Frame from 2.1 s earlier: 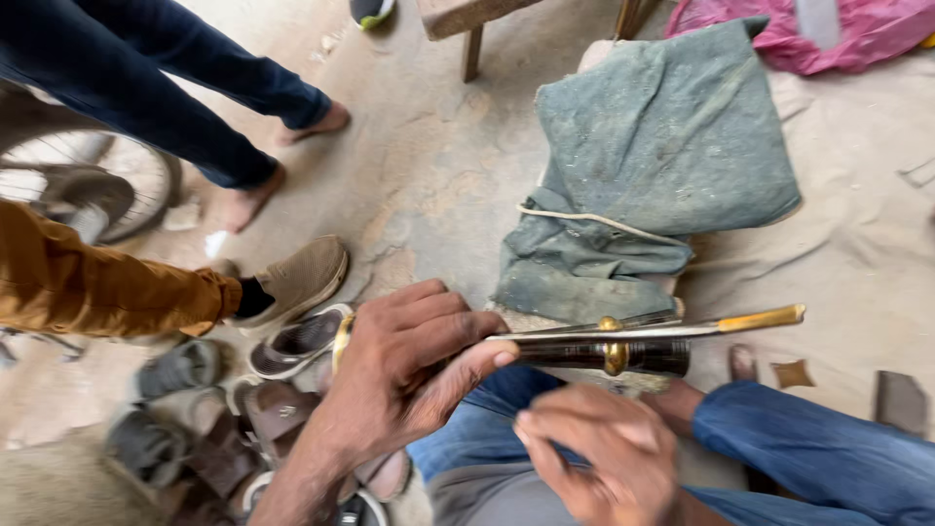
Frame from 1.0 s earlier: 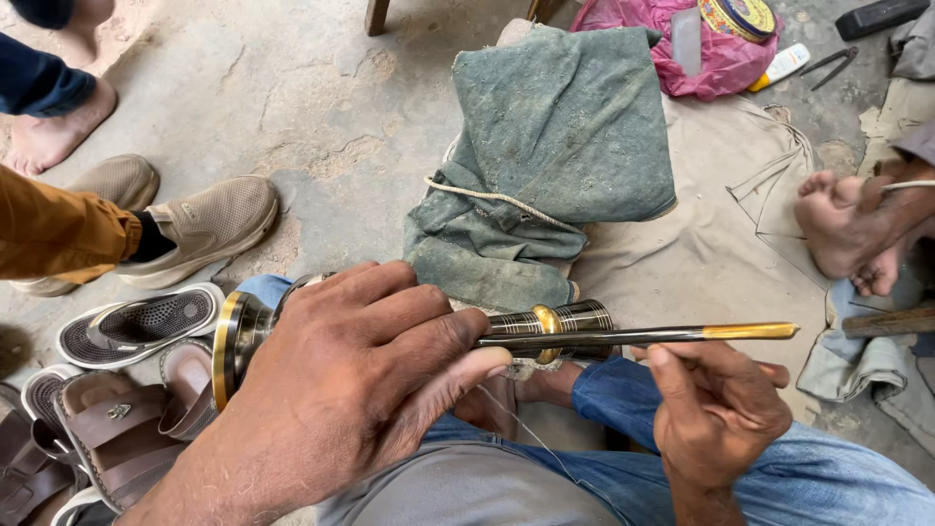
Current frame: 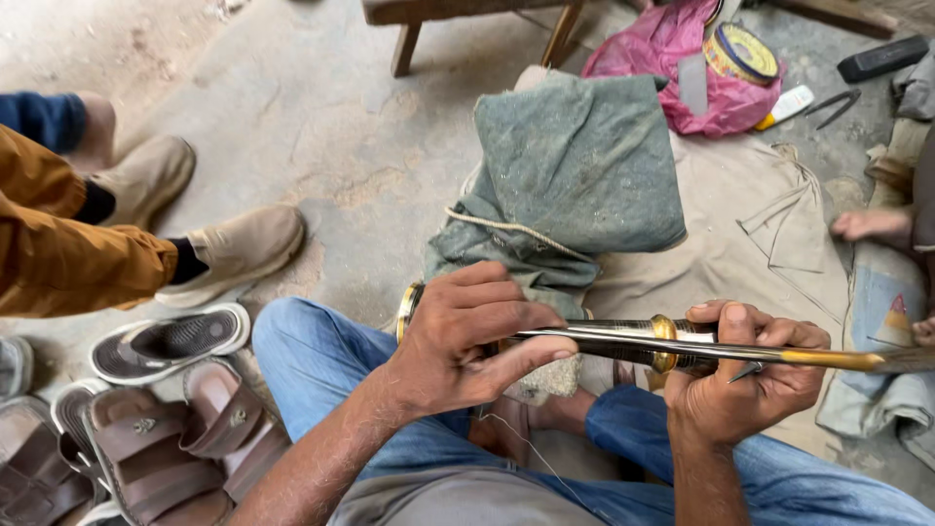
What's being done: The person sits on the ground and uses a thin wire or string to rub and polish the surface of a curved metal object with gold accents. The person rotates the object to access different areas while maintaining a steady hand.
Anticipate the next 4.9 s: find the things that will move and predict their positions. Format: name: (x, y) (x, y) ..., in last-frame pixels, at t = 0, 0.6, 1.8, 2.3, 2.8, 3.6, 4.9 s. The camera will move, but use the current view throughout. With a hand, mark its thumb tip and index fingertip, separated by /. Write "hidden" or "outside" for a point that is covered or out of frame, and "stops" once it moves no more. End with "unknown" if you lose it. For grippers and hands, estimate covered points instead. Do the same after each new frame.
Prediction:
dark metal hookah with gold accents and curved spout: (584, 339) (584, 324) (593, 325) stops
thin pointed metal hand tool: (748, 370) (796, 346) (642, 352) (643, 349) (647, 344) (633, 341) (653, 336)
left hand: (561, 357)/(551, 330) (491, 386)/(485, 252) (502, 395)/(503, 256) (508, 385)/(509, 255) (514, 375)/(511, 251) (508, 379)/(508, 255) (525, 386)/(522, 256)
right hand: (742, 305)/(761, 343) (752, 344)/(834, 333) (617, 355)/(633, 337) (623, 352)/(639, 336) (627, 345)/(642, 330) (611, 340)/(627, 324) (625, 331)/(637, 317)

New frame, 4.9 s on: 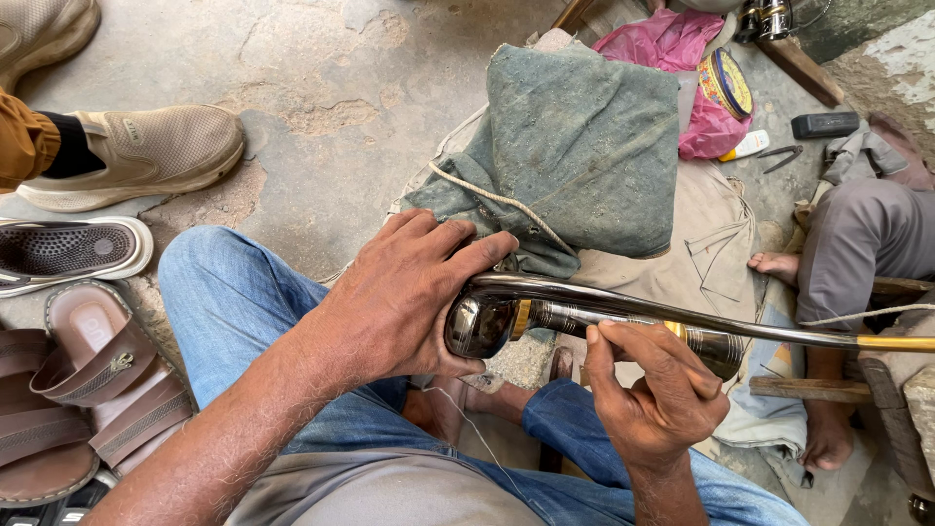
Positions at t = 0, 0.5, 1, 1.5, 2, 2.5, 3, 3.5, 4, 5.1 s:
dark metal hookah with gold accents and curved spout: (574, 320) (575, 320) (575, 323) (557, 324) (545, 335) (539, 337) (536, 332) stops
thin pointed metal hand tool: (619, 342) (620, 346) (623, 349) (583, 359) hidden hidden hidden hidden hidden hidden
left hand: (482, 372)/(510, 236) (477, 378)/(511, 237) (476, 373)/(509, 239) (460, 379)/(481, 222) (426, 379)/(444, 233) (426, 379)/(437, 235) (423, 376)/(436, 230) (417, 379)/(430, 231) (416, 379)/(428, 234) (423, 381)/(436, 236)
right hand: (591, 331)/(609, 320) (592, 335)/(610, 327) (596, 334)/(614, 329) (558, 345)/(578, 335) (484, 333)/(504, 317) (475, 327)/(491, 318) (468, 335)/(487, 321) (463, 327)/(484, 313) (463, 339)/(480, 322) (468, 337)/(487, 323)

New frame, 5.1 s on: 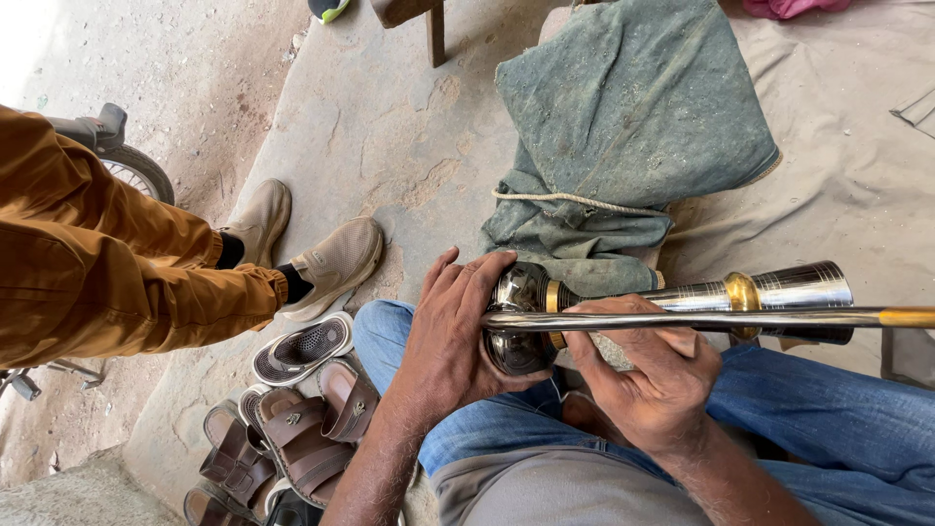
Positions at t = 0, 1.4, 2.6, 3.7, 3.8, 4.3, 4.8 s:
dark metal hookah with gold accents and curved spout: (643, 311) (653, 299) (626, 327) (651, 395) (650, 398) (643, 401) (635, 397)
thin pointed metal hand tool: hidden hidden (705, 294) (675, 297) (677, 303) (628, 336) (667, 308)
left hand: (552, 379)/(511, 251) (567, 369)/(537, 242) (614, 226)/(634, 208) (617, 239)/(634, 224) (615, 240)/(632, 224) (606, 243)/(626, 226) (601, 245)/(621, 228)
right hand: (567, 331)/(575, 313) (895, 230)/(918, 222) (720, 261)/(734, 241) (636, 288)/(645, 270) (638, 295)/(648, 278) (621, 344)/(636, 336) (633, 300)/(642, 280)

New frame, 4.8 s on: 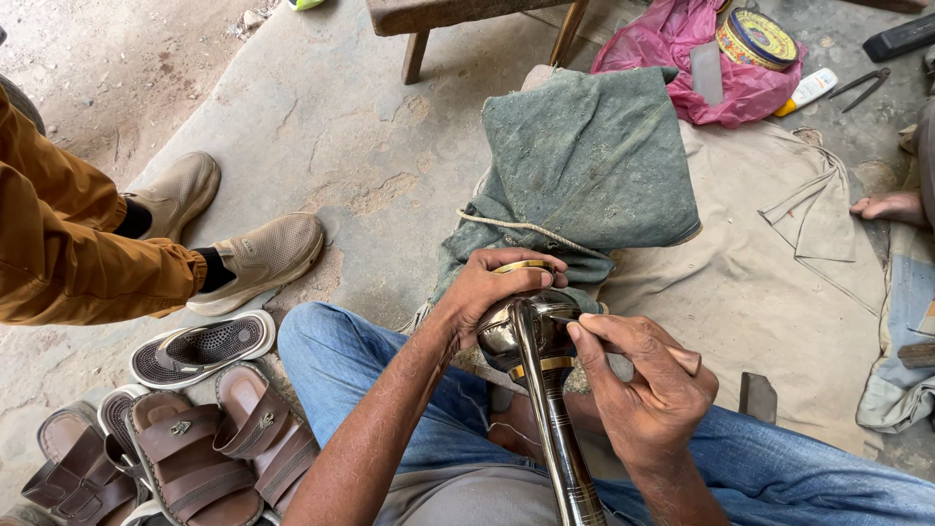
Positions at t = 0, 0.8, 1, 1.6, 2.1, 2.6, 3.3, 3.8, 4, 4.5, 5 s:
dark metal hookah with gold accents and curved spout: (558, 424) (554, 423) (554, 415) (622, 301) (644, 317) (562, 342) (542, 249) (546, 256) (542, 254) (535, 251) (531, 244)
thin pointed metal hand tool: (606, 340) (567, 357) (564, 357) (698, 279) (808, 215) (718, 275) (586, 361) (586, 352) (578, 351) (552, 369) (554, 363)
left hand: (546, 279)/(562, 267) (543, 278)/(560, 267) (543, 277)/(557, 265) (486, 259)/(500, 261) (519, 282)/(542, 264) (592, 295)/(588, 286) (579, 192)/(575, 201) (586, 195)/(581, 201) (579, 194)/(580, 195) (568, 193)/(567, 202) (569, 182)/(559, 202)
right hand: (577, 330)/(589, 313) (564, 365)/(579, 356) (567, 370)/(582, 361) (885, 378)/(889, 381) (838, 222)/(833, 232) (708, 189)/(725, 181) (565, 362)/(579, 347) (558, 353)/(567, 337) (556, 355)/(564, 340) (550, 378)/(562, 372) (550, 370)/(563, 363)

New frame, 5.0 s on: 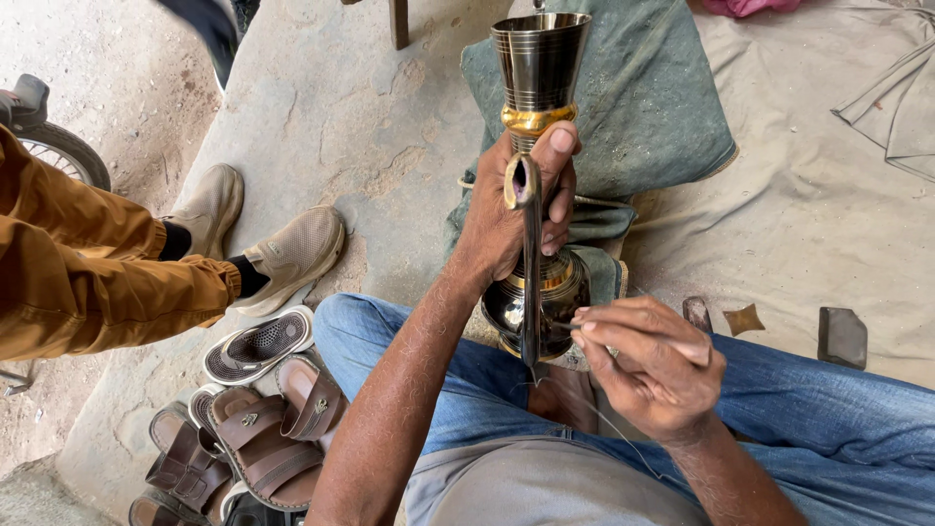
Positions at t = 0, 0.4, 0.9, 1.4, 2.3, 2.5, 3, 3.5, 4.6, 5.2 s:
dark metal hookah with gold accents and curved spout: (536, 205) (536, 208) (534, 207) (541, 208) (669, 406) (669, 407) (689, 404) (682, 409) (672, 410) (672, 412)
thin pointed metal hand tool: (579, 327) (589, 306) (580, 324) (592, 327) (658, 345) (663, 344) (670, 332) (660, 360) (665, 334) (661, 376)
left hand: (564, 129)/(563, 151) (565, 133)/(564, 157) (565, 132)/(561, 155) (580, 133)/(571, 140) (746, 516)/(745, 503) (753, 518)/(754, 504) (779, 516)/(787, 504) (783, 522)/(777, 514) (761, 518)/(764, 509) outside/(751, 516)
right hand: (576, 335)/(587, 327) (574, 312)/(581, 298) (579, 331)/(588, 323) (612, 329)/(626, 324) (674, 346)/(683, 332) (666, 353)/(672, 333) (671, 339)/(674, 321) (677, 367)/(683, 351) (668, 342)/(674, 324) (676, 384)/(683, 371)

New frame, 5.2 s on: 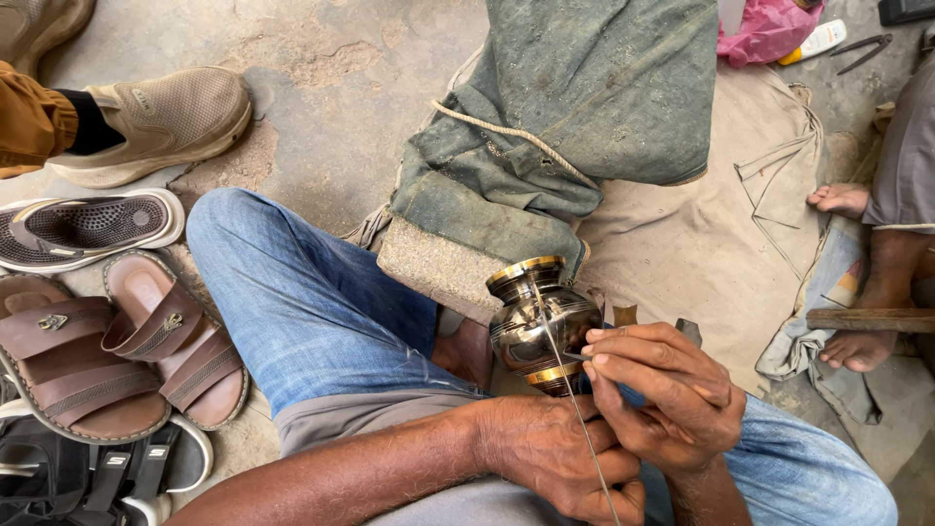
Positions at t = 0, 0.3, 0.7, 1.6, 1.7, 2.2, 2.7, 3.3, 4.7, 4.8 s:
dark metal hookah with gold accents and curved spout: (564, 389) (578, 378) (676, 323) (700, 313) (702, 312) (707, 305) (709, 305) (707, 303) (656, 296) (612, 269)
thin pointed metal hand tool: (581, 357) hidden hidden (678, 357) (646, 327) (658, 315) (661, 313) (656, 319) (825, 384) hidden
left hand: (616, 494)/(608, 483) (648, 468)/(645, 461) (735, 346)/(736, 327) (566, 321)/(570, 260) (563, 322)/(565, 264) (573, 319)/(584, 255) (574, 323)/(598, 232) (570, 323)/(595, 230) (524, 321)/(550, 243) (511, 325)/(516, 239)
right hand: (590, 366)/(606, 356) (725, 348)/(759, 346) (854, 309)/(884, 298) (689, 372)/(713, 364) (652, 334)/(676, 326) (656, 326)/(675, 315) (656, 324)/(676, 312) (653, 328)/(670, 316) (808, 405)/(825, 396) (745, 315)/(705, 299)

